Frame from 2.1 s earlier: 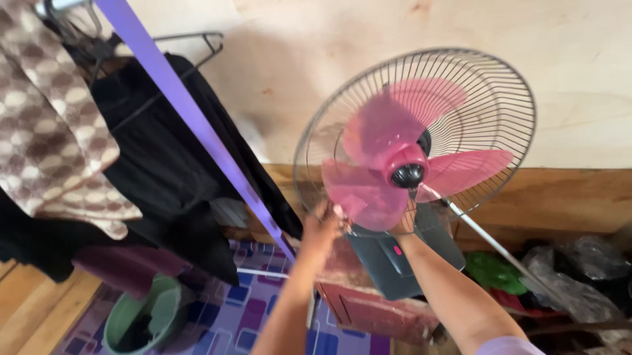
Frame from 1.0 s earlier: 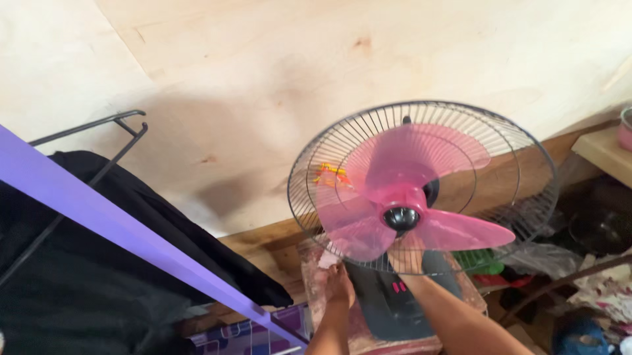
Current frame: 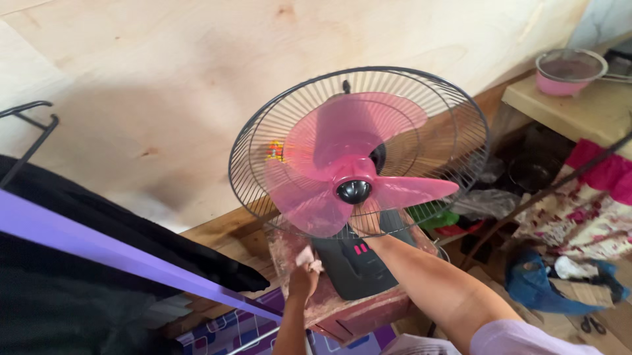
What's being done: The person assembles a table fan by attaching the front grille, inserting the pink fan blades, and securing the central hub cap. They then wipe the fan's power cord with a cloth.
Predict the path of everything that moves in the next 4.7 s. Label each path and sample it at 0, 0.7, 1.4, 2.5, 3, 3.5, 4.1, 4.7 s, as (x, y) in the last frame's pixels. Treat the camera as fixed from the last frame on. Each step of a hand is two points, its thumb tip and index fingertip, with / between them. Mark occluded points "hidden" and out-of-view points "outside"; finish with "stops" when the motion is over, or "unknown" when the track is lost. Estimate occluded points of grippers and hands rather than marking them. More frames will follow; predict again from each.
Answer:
table fan with pink blades: (355, 187) (334, 188) (332, 195) (316, 187) (318, 189) (321, 195) (322, 185) (318, 183)
pale pink and white cloth: (309, 260) (369, 283) (350, 280) (350, 274) (350, 274) stops
left hand: (315, 267)/(311, 261) (379, 265)/(352, 241) (376, 258)/(353, 235) (369, 249)/(349, 229) (367, 254)/(349, 230) (366, 256)/(351, 235) (366, 249)/(349, 231) (365, 246)/(348, 227)
right hand: (339, 210)/(339, 203) (348, 212)/(346, 207) (382, 206)/(381, 204) (427, 206)/(430, 206) (424, 185)/(425, 185) (415, 188)/(414, 193) (454, 210)/(460, 216) (452, 211)/(455, 216)

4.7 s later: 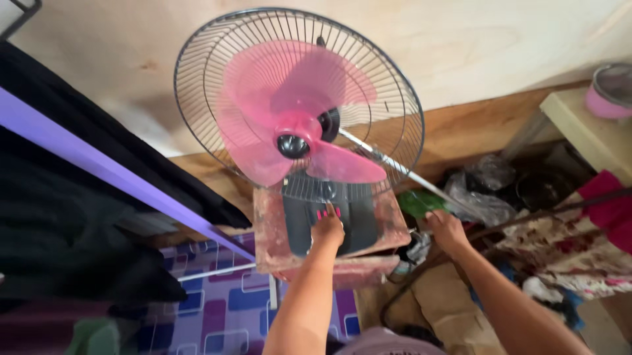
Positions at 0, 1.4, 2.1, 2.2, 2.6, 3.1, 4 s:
table fan with pink blades: (304, 146) (310, 144) (309, 141) (305, 136) (307, 139) (316, 157) (316, 157)
pale pink and white cloth: (312, 247) (316, 244) (316, 242) (312, 237) (339, 228) (378, 216) (335, 211)
black power cord with plug: hidden hidden (402, 138) (413, 130) (467, 161) (381, 279) (356, 251)
left hand: (334, 220)/(323, 198) (337, 220)/(325, 197) (338, 220)/(326, 195) (338, 223)/(325, 196) (345, 223)/(323, 202) (362, 208)/(375, 207) (354, 292)/(357, 274)
right hand: (427, 210)/(430, 216) (422, 155)/(414, 154) (403, 135)/(410, 134) (420, 137)/(434, 136) (477, 169)/(484, 166) (386, 269)/(383, 279) (343, 191)/(337, 195)

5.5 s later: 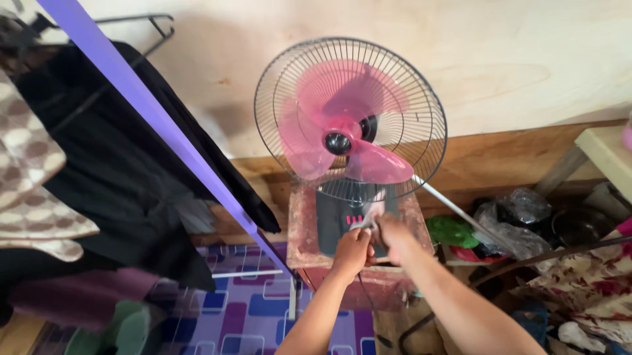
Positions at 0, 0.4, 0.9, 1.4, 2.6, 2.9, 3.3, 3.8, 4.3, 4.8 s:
pale pink and white cloth: (374, 212) (369, 225) (357, 221) (373, 212) (414, 191) (436, 182) (399, 195) (404, 194) (445, 191) (409, 202)
black power cord with plug: (363, 276) (361, 254) (340, 245) (348, 242) (307, 334) (316, 322) (321, 294) (314, 230) (383, 221) (374, 220)
left hand: (368, 232)/(373, 242) (358, 251)/(362, 262) (345, 248)/(346, 259) (347, 244)/(350, 251) (357, 223)/(358, 229) (361, 222)/(359, 225) (374, 218)/(373, 226) (381, 218)/(378, 226) (364, 239)/(380, 223) (355, 227)/(361, 240)
right hand: (378, 214)/(374, 216) (385, 210)/(379, 208) (368, 221)/(363, 216) (389, 206)/(382, 200) (434, 179)/(426, 174) (449, 177)/(446, 167) (440, 187)/(436, 182) (433, 188)/(428, 184) (474, 183)/(466, 180) (430, 194)/(418, 194)

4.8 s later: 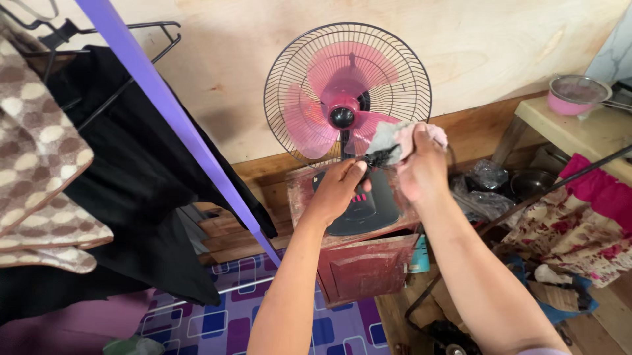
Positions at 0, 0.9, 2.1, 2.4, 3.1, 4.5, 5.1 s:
pale pink and white cloth: (401, 139) (376, 169) (392, 168) (393, 166) (395, 166) (381, 175) (386, 178)
black power cord with plug: (375, 159) (352, 171) (361, 152) (354, 153) (358, 144) (361, 149) (366, 150)
left hand: (362, 166)/(367, 178) (354, 164)/(359, 172) (343, 169)/(346, 150) (358, 159)/(362, 152) (353, 145)/(363, 153) (352, 138)/(352, 150) (369, 151)/(369, 153)
right hand: (416, 129)/(407, 130) (370, 178)/(365, 173) (383, 164)/(375, 163) (381, 169)/(372, 170) (392, 158)/(378, 156) (392, 146)/(381, 147) (386, 158)/(384, 160)

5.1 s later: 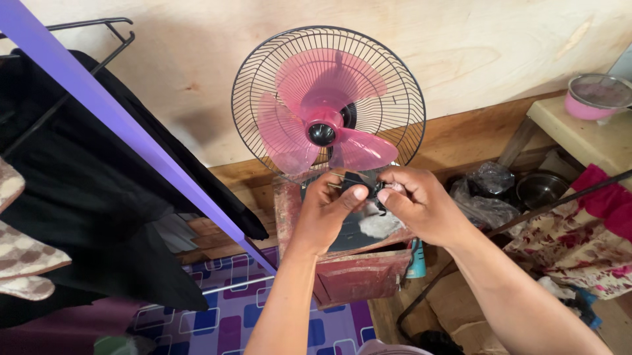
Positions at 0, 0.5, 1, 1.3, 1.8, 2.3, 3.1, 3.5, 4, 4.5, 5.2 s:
pale pink and white cloth: (381, 219) (376, 200) (379, 188) (378, 192) (375, 186) (379, 189) (374, 219) (365, 210) (363, 152) (360, 161) (370, 190)
black power cord with plug: (357, 183) (351, 147) (354, 159) (356, 159) (344, 165) (340, 164) (345, 166) (343, 158) (359, 172) (351, 179) (362, 190)
left hand: (361, 188)/(361, 187) (349, 167)/(338, 153) (358, 181)/(348, 175) (352, 180)/(350, 177) (340, 177)/(347, 164) (335, 174)/(342, 167) (342, 180)/(346, 178) (346, 180)/(342, 168) (355, 183)/(354, 172) (345, 186)/(348, 179) (354, 196)/(355, 190)
right hand: (382, 194)/(380, 195) (372, 167)/(369, 170) (362, 197)/(367, 182) (366, 194)/(366, 175) (362, 189)/(365, 173) (363, 193)/(373, 174) (365, 183)/(367, 188) (360, 171)/(354, 177) (372, 156)/(371, 150) (374, 157)/(373, 149) (366, 161)/(368, 170)

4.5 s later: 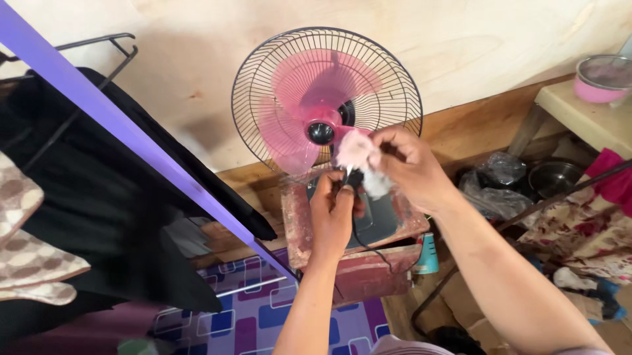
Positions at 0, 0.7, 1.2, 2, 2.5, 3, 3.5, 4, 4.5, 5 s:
pale pink and white cloth: (362, 160) (373, 188) (376, 192) (392, 225) (364, 188) (382, 174) (359, 173) (368, 165) (375, 169) (372, 175)
black power cord with plug: (354, 178) (365, 189) (355, 169) (370, 194) (342, 184) (360, 169) (341, 167) (342, 165) (334, 164) (334, 150)
left hand: (348, 185)/(351, 178) (358, 195)/(358, 189) (349, 179)/(355, 172) (371, 215)/(375, 188) (355, 186)/(357, 178) (378, 171)/(374, 164) (361, 168)/(357, 166) (358, 161)/(357, 158) (354, 160)/(351, 161) (341, 145)/(344, 148)
right hand: (376, 155)/(375, 148) (368, 159)/(371, 169) (393, 162)/(378, 162) (389, 192)/(374, 189) (370, 198)/(369, 180) (390, 180)/(386, 175) (371, 184)/(368, 182) (374, 170)/(367, 180) (380, 162)/(372, 183) (381, 141)/(355, 147)

